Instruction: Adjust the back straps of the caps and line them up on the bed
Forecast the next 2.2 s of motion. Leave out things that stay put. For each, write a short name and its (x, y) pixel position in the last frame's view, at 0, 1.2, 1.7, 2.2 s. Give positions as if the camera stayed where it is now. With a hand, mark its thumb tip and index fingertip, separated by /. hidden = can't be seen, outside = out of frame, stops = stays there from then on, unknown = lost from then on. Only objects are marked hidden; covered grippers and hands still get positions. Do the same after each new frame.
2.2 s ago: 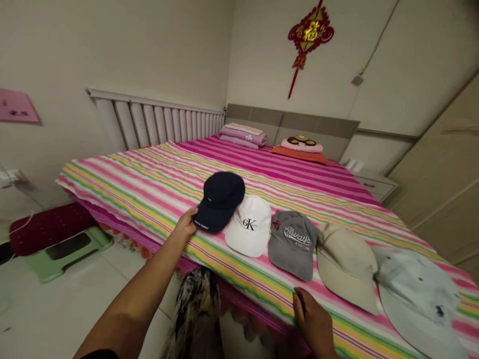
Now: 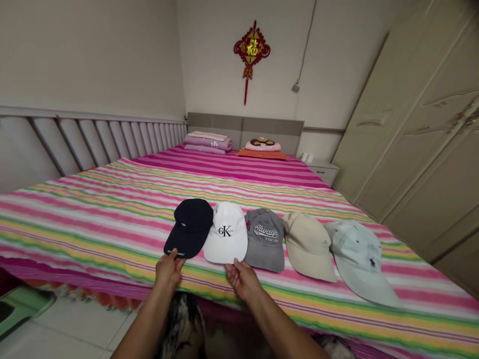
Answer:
left hand: (178, 250)/(175, 250) (206, 262)/(207, 266) (217, 262)/(213, 265) (183, 254)/(183, 258)
right hand: (234, 258)/(236, 259) (271, 264)/(270, 272) (279, 268)/(281, 274) (270, 290)/(274, 296)

